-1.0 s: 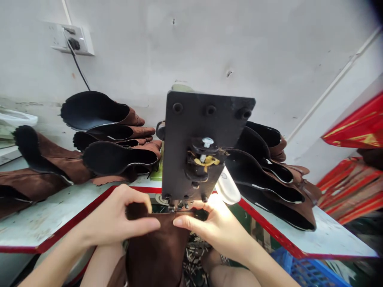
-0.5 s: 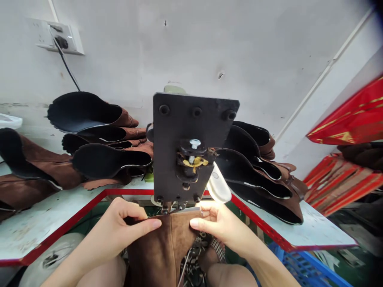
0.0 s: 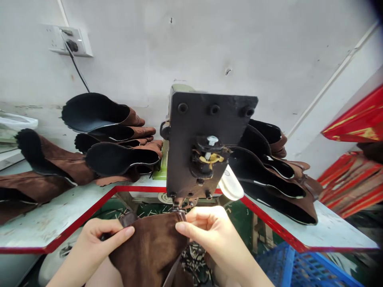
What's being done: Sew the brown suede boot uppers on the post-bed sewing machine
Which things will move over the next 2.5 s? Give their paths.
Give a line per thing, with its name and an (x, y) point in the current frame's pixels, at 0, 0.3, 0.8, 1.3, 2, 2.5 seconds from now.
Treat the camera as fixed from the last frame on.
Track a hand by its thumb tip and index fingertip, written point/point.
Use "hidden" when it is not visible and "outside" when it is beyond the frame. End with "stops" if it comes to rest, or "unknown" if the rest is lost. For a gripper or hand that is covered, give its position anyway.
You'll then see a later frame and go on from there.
brown suede boot upper with strap: (150, 251) outside outside outside outside (194, 262)
left hand: (132, 228)/(115, 253) (153, 243)/(156, 244) outside outside outside/(203, 264) outside/(187, 285)
right hand: (175, 225)/(192, 237) (200, 277)/(187, 257) (242, 273)/(232, 255) (249, 273)/(234, 253) (258, 242)/(248, 230) (220, 222)/(209, 209)

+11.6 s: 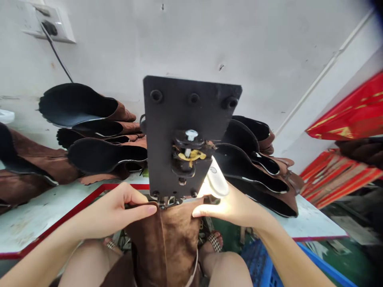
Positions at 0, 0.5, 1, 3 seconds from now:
brown suede boot upper with strap: (166, 246) (148, 253) (157, 245) outside
left hand: (157, 207)/(129, 224) (153, 223)/(145, 218) (147, 217)/(122, 241) outside
right hand: (190, 212)/(195, 204) (164, 211)/(162, 209) (180, 216)/(193, 229) (217, 238)/(206, 230)

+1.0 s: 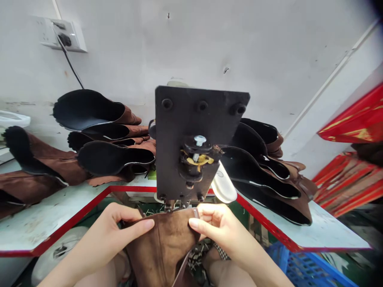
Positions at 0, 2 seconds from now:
brown suede boot upper with strap: (163, 249) outside
left hand: (153, 220)/(129, 244) outside
right hand: (186, 220)/(199, 234) (224, 245)/(212, 236)

